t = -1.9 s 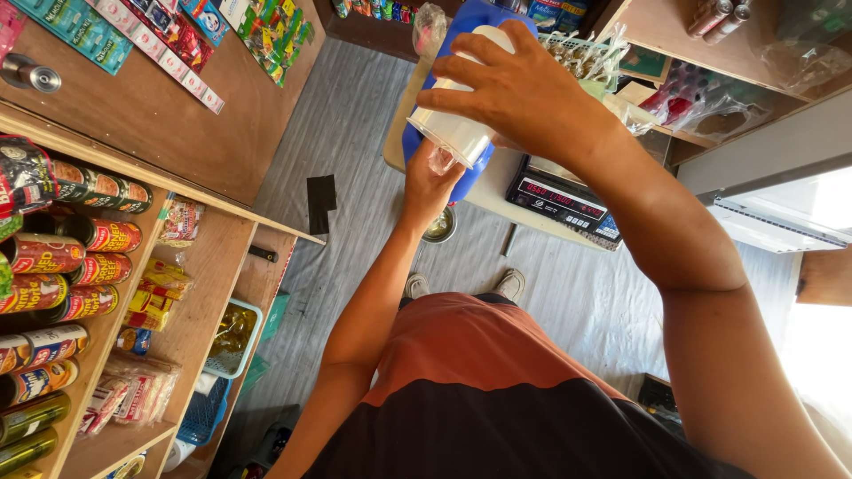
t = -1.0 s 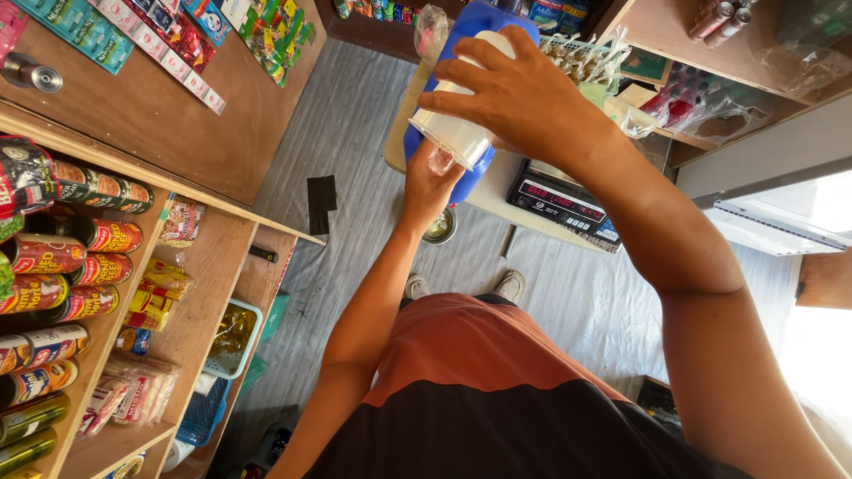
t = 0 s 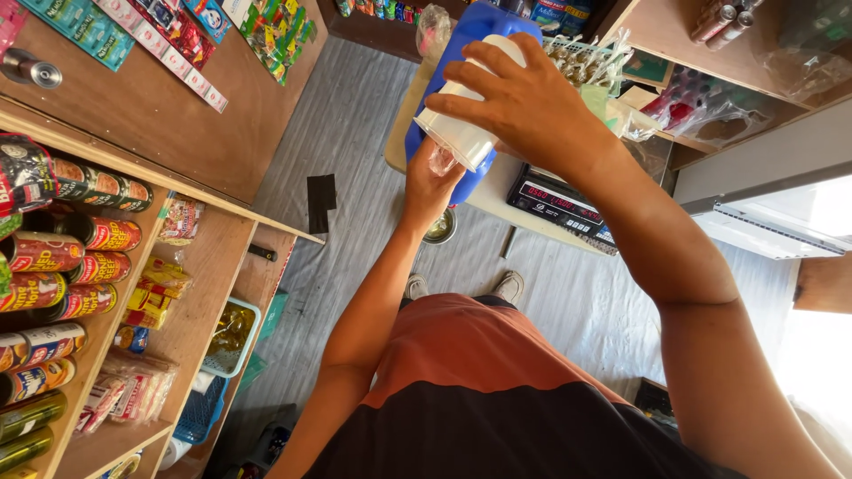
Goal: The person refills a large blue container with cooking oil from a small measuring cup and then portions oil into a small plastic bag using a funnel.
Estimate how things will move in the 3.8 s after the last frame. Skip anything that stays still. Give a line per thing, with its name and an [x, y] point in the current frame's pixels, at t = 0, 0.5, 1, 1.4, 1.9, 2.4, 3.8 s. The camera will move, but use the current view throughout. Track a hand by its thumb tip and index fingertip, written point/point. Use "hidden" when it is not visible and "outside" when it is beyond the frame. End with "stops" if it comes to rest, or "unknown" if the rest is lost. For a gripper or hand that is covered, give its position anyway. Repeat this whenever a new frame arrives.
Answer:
translucent plastic measuring cup: [471, 102] [472, 108] [476, 83] [456, 118] stops
small clear plastic bag of oil: [442, 161] [438, 160] [427, 150] [417, 156] [466, 187] [536, 248] [582, 310]
left hand: [469, 156]/[459, 123] [466, 156]/[457, 131] [452, 147]/[443, 140] [437, 148]/[436, 148] [485, 180]/[490, 181] [569, 223]/[568, 215] [596, 281]/[588, 291]
right hand: [495, 134]/[431, 104] [492, 139]/[437, 98] [460, 137]/[481, 49] [502, 120]/[535, 87] [462, 198]/[464, 172] [536, 227]/[530, 221] [599, 296]/[610, 264]

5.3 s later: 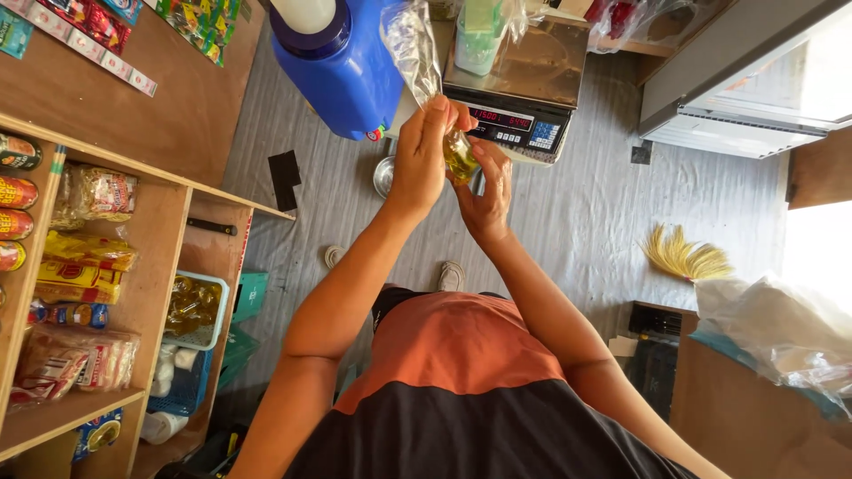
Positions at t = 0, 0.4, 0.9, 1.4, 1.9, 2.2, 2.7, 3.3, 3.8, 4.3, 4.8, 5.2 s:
small clear plastic bag of oil: [458, 154] [456, 166] [457, 166] [457, 162] [456, 168] [455, 168] [455, 170] [454, 170] [466, 170] [459, 168] [467, 210] [449, 176]
left hand: [440, 101]/[457, 129] [447, 113]/[469, 143] [437, 114]/[461, 136] [436, 111]/[457, 135] [443, 119]/[460, 142] [437, 118]/[455, 139] [444, 122]/[451, 150] [442, 115]/[448, 145] [455, 123]/[458, 151] [446, 120]/[458, 147] [484, 166]/[489, 189] [434, 122]/[443, 150]
right hand: [449, 171]/[478, 149] [481, 172]/[441, 181] [479, 181]/[455, 175] [477, 182]/[460, 165] [474, 190]/[462, 166] [462, 196]/[465, 174] [456, 199]/[474, 164] [469, 200]/[473, 171] [483, 192]/[473, 167] [480, 187]/[457, 184] [480, 130]/[477, 134] [445, 215]/[471, 166]

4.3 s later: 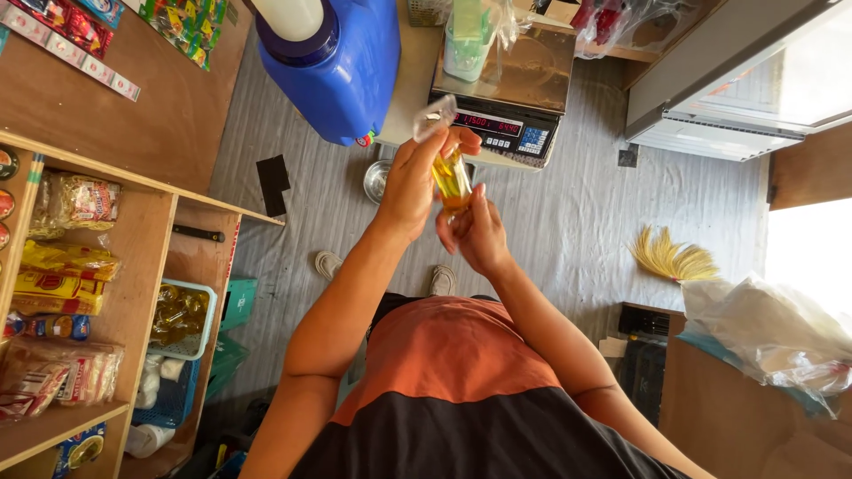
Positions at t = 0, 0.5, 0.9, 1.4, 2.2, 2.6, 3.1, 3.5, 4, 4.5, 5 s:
small clear plastic bag of oil: [451, 176] [459, 218] [441, 184] [455, 185] [452, 180] [454, 195] [463, 216] [445, 186] [452, 189] [457, 190] [449, 222]
left hand: [438, 129]/[450, 156] [476, 174]/[481, 197] [426, 130]/[435, 159] [435, 135]/[452, 161] [429, 137]/[457, 151] [444, 147]/[458, 173] [472, 177]/[473, 205] [431, 146]/[451, 166] [433, 148]/[463, 161] [432, 153]/[464, 157] [451, 173]/[465, 193]
right hand: [472, 195]/[450, 191] [472, 139]/[469, 143] [437, 223]/[464, 175] [481, 197]/[457, 180] [451, 214]/[475, 178] [485, 182]/[468, 170] [480, 125]/[465, 150] [442, 228]/[461, 185] [451, 232]/[464, 187] [463, 218]/[474, 194] [486, 206]/[468, 190]

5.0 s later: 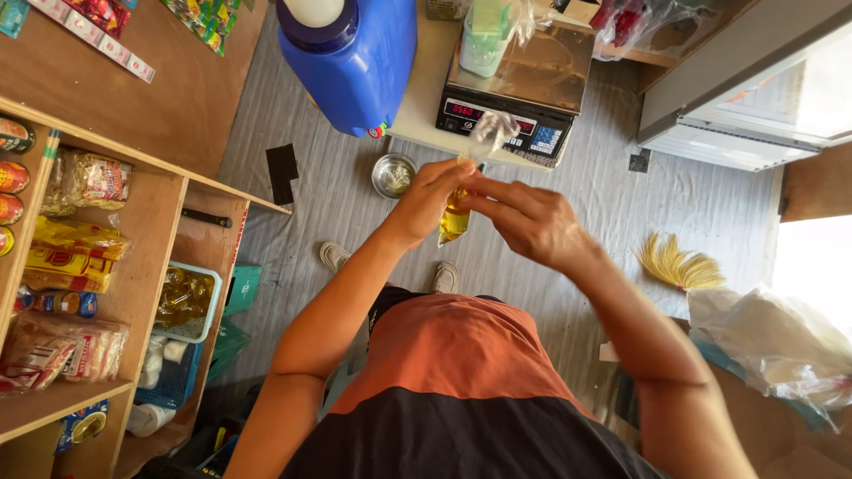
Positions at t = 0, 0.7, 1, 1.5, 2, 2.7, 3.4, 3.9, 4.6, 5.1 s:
small clear plastic bag of oil: [455, 214] [447, 230] [475, 201] [435, 218] [445, 222] [443, 225] [446, 227] [443, 216] [437, 217] [438, 230]
left hand: [460, 166]/[473, 186] [471, 194]/[466, 219] [471, 196]/[469, 211] [461, 221]/[441, 201] [451, 219]/[458, 198] [444, 217]/[462, 194] [452, 214]/[467, 199] [472, 232]/[474, 193] [470, 232]/[472, 212] [461, 235]/[459, 216]
right hand: [493, 200]/[476, 182] [498, 197]/[474, 173] [488, 203]/[497, 198] [453, 200]/[452, 207] [454, 188]/[452, 194] [461, 186]/[461, 190] [458, 193]/[467, 194] [453, 198]/[447, 196] [452, 196]/[463, 200] [457, 201]/[471, 213]

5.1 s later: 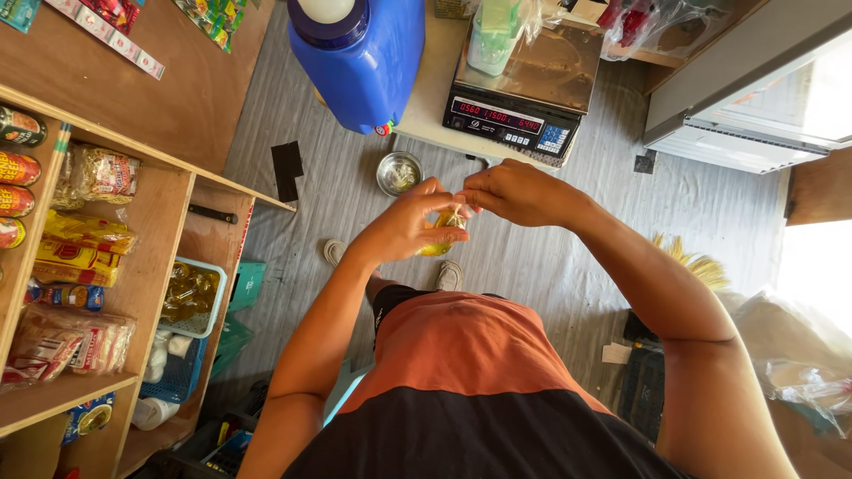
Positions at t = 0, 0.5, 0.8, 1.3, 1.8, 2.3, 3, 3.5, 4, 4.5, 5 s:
small clear plastic bag of oil: [443, 228] [440, 229] [443, 236] [441, 223] [445, 233] [436, 232] [434, 223] [431, 224] [428, 227] [454, 203] [443, 189]
left hand: [466, 232]/[464, 213] [458, 221]/[458, 213] [446, 223]/[438, 214] [470, 242]/[463, 231] [451, 222]/[469, 216] [461, 210]/[466, 214] [468, 239]/[472, 216] [439, 191]/[460, 204] [467, 235]/[458, 226] [449, 213]/[449, 210] [433, 190]/[435, 179]
right hand: [462, 198]/[476, 210] [457, 193]/[471, 203] [454, 195]/[475, 206] [455, 194]/[470, 203] [456, 193]/[471, 202] [460, 182]/[467, 189] [454, 191]/[460, 198] [460, 182]/[469, 191] [453, 194]/[458, 197] [463, 198]/[480, 215] [458, 201]/[460, 223]

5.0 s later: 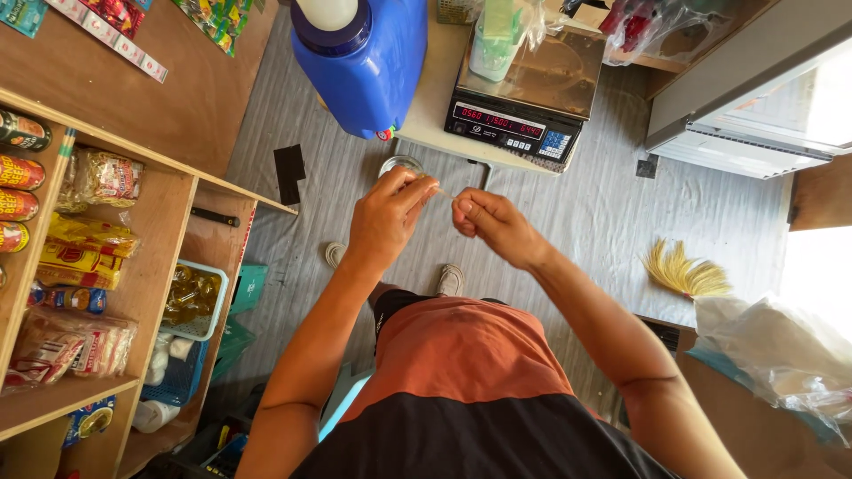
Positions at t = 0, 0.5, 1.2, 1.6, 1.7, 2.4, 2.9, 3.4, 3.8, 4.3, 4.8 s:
small clear plastic bag of oil: [445, 194] [494, 241] [434, 225] [442, 229] [442, 227] [460, 227] [459, 236] [462, 214] [473, 213] [520, 182] [556, 118]
left hand: [434, 195]/[436, 184] [449, 239]/[463, 229] [443, 210]/[451, 207] [450, 206]/[454, 197] [451, 207]/[454, 199] [455, 216]/[459, 207] [455, 215]/[460, 210] [458, 200]/[461, 190] [467, 195]/[468, 186] [519, 176]/[521, 166] [559, 113]/[560, 105]
right hand: [459, 207]/[461, 228] [462, 222]/[455, 237] [459, 209]/[456, 204] [460, 204]/[459, 208] [460, 205]/[459, 217] [462, 209]/[466, 223] [465, 219]/[461, 207] [466, 197]/[465, 194] [474, 206]/[474, 190] [526, 177]/[528, 170] [570, 116]/[573, 107]

